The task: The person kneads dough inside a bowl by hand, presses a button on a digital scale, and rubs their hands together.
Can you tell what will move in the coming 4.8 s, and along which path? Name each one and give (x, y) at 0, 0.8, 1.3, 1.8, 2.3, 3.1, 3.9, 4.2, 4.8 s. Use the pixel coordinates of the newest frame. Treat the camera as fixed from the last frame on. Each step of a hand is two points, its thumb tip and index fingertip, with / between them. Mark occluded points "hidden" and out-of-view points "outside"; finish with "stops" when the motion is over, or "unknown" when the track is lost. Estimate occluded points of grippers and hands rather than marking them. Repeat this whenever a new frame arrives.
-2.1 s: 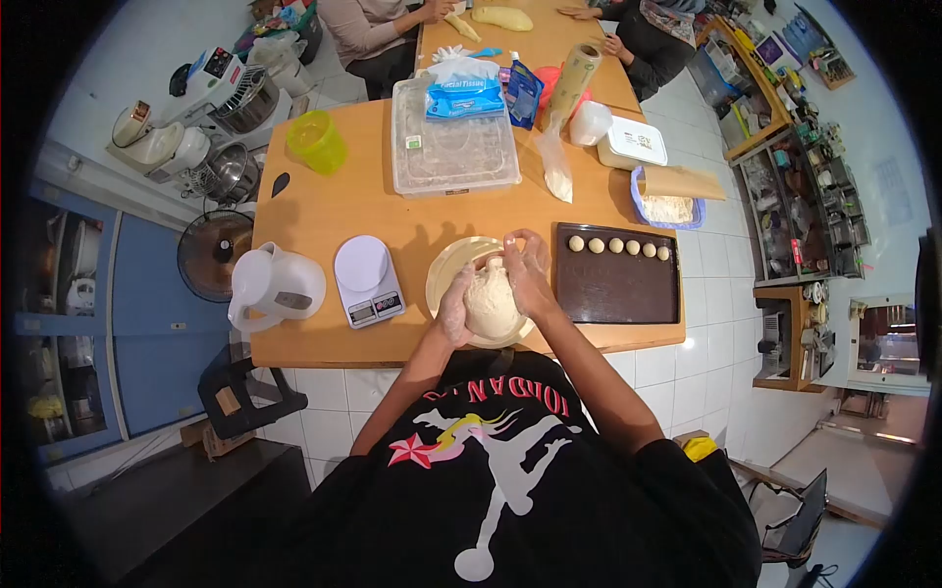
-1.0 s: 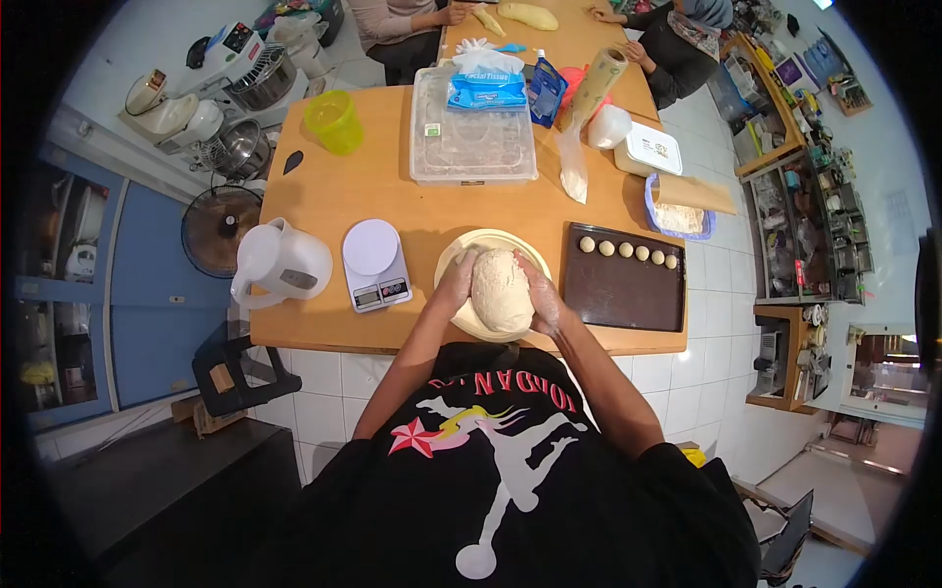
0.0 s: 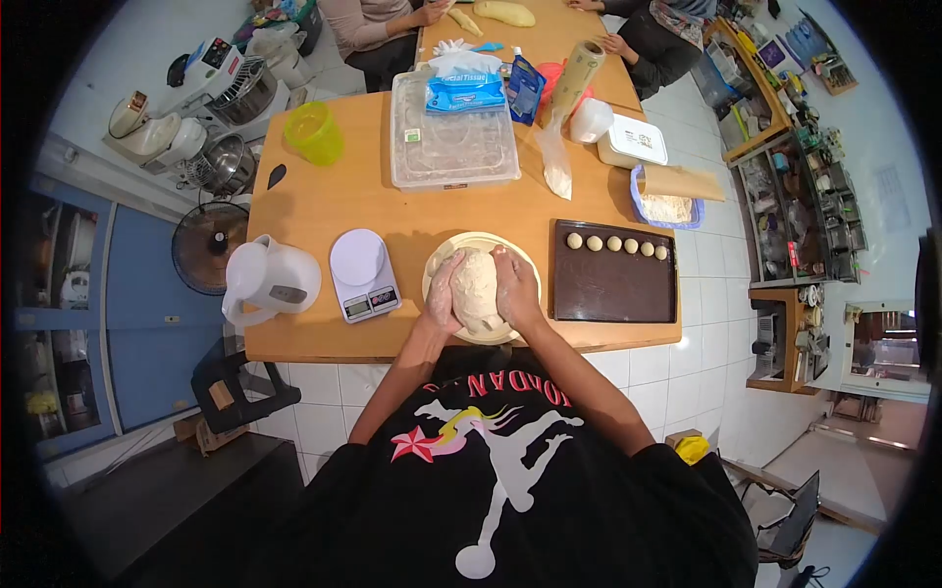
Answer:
large lump of pale dough: (475, 290) (475, 275) (483, 281) (471, 291) (469, 283) (473, 296) (478, 272) (478, 271) (487, 307)
left hand: (459, 252)/(481, 251) (450, 253)/(460, 265) (456, 252)/(465, 266) (449, 245)/(475, 234) (435, 252)/(467, 246) (441, 249)/(474, 242) (450, 235)/(465, 237) (467, 243)/(467, 245) (450, 268)/(470, 266)
right hand: (494, 251)/(488, 264) (487, 255)/(500, 243) (493, 238)/(479, 249) (487, 239)/(472, 254) (502, 245)/(497, 240) (480, 245)/(467, 263) (496, 256)/(490, 259) (495, 251)/(493, 255) (477, 265)/(473, 280)

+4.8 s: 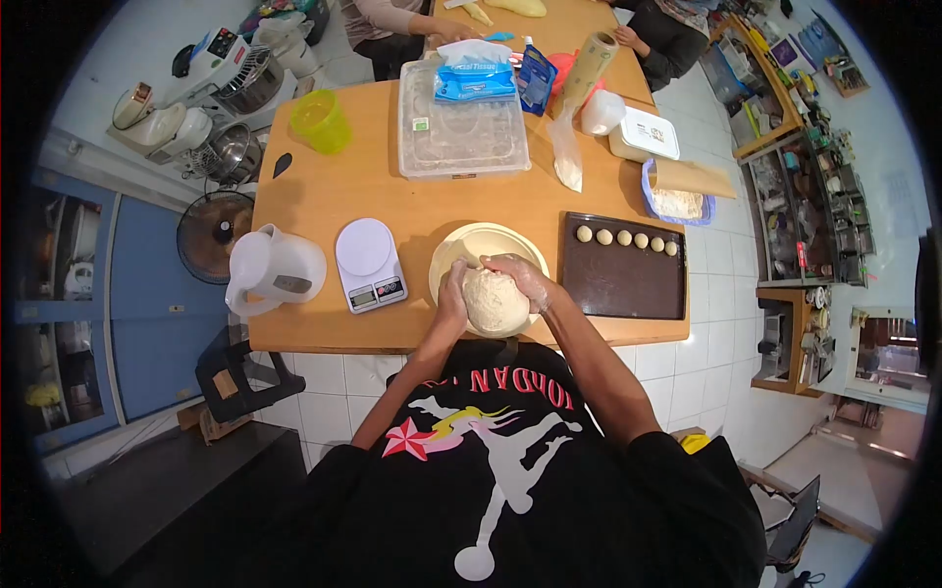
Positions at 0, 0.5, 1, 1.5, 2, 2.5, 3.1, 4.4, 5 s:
large lump of pale dough: (495, 300) (483, 287) (483, 286) (491, 286) (488, 269) (491, 275) (475, 270) (482, 277) (482, 277)
left hand: (458, 259)/(478, 257) (448, 247)/(479, 250) (461, 250)/(452, 245) (452, 259)/(436, 244) (452, 260)/(436, 246) (413, 298)/(390, 282) (410, 309)/(374, 290) (411, 306)/(400, 299) (409, 308)/(385, 294)
right hand: (485, 257)/(481, 272) (492, 240)/(492, 245) (481, 262)/(488, 262) (475, 279)/(481, 268) (474, 254)/(483, 256) (476, 254)/(485, 251) (446, 263)/(458, 239) (408, 306)/(405, 286) (411, 308)/(406, 288)

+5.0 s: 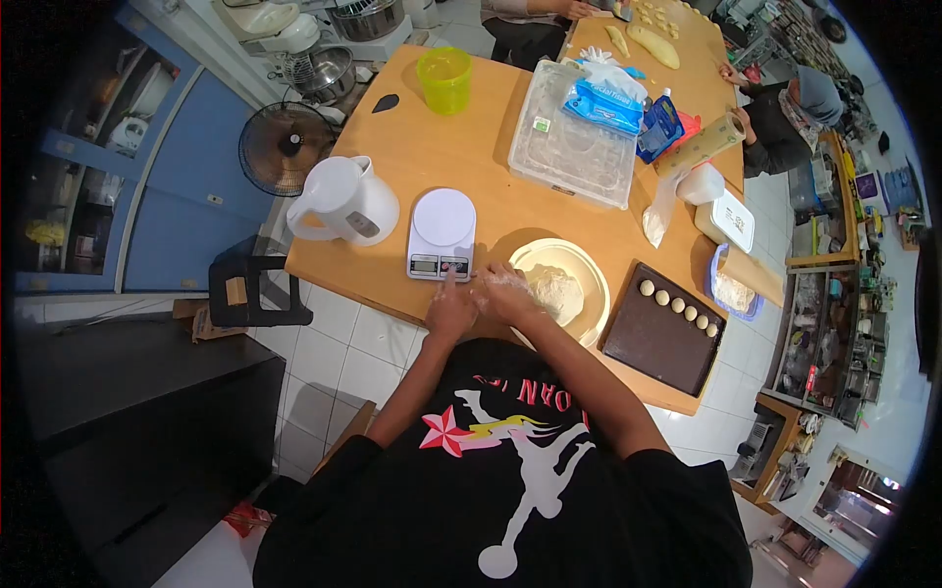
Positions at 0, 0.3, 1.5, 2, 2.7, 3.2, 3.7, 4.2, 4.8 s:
left hand: (473, 294)/(452, 272) (470, 295)/(442, 265) (475, 288)/(461, 267) (507, 288)/(503, 277) (546, 291)/(543, 268) (549, 313)/(567, 274) (556, 310)/(571, 276) (551, 305)/(560, 276) (555, 311)/(563, 276)
right hand: (477, 296)/(478, 275) (474, 298)/(475, 276) (470, 282)/(472, 268) (519, 280)/(523, 264) (554, 299)/(576, 277) (565, 304)/(585, 274) (566, 299)/(573, 292) (562, 310)/(571, 297) (570, 313)/(581, 308)

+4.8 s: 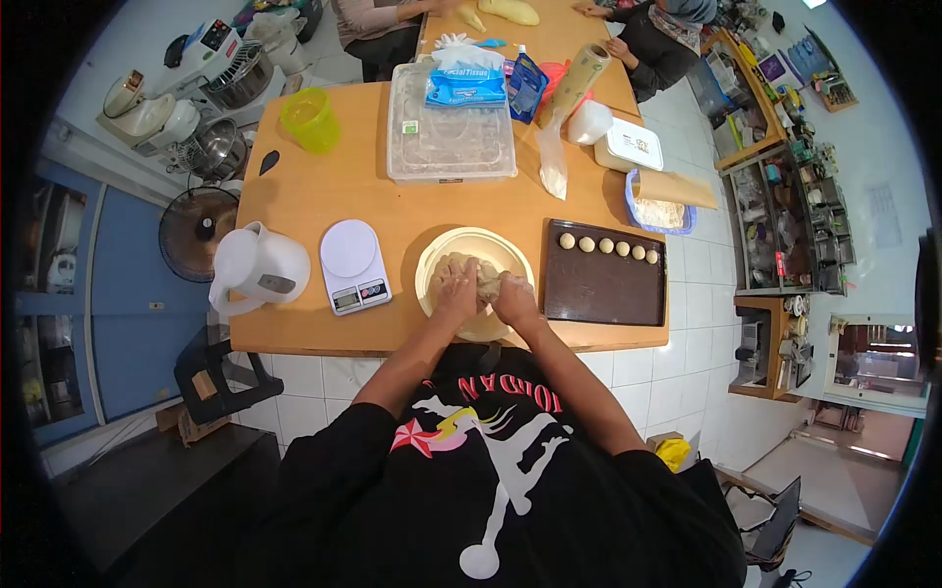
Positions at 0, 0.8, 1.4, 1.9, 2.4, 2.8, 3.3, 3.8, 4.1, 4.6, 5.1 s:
small piece of pale dough: hidden hidden hidden hidden (508, 291) (495, 288) (488, 290) (481, 293) (476, 294) (473, 291) (470, 288)
left hand: (479, 297)/(473, 261) (480, 301)/(468, 259) (474, 298)/(467, 259) (478, 299)/(469, 260) (482, 303)/(466, 256) (475, 289)/(462, 258) (448, 241)/(489, 240) (459, 242)/(504, 248) (437, 236)/(503, 245) (428, 235)/(497, 240) (429, 243)/(490, 241)
right hand: (494, 294)/(504, 285) (512, 287)/(514, 290) (499, 302)/(509, 292) (497, 295)/(503, 293) (502, 281)/(502, 272) (496, 269)/(491, 265) (468, 268)/(477, 242) (472, 269)/(482, 234) (469, 267)/(480, 231) (438, 286)/(441, 250) (460, 275)/(470, 232)

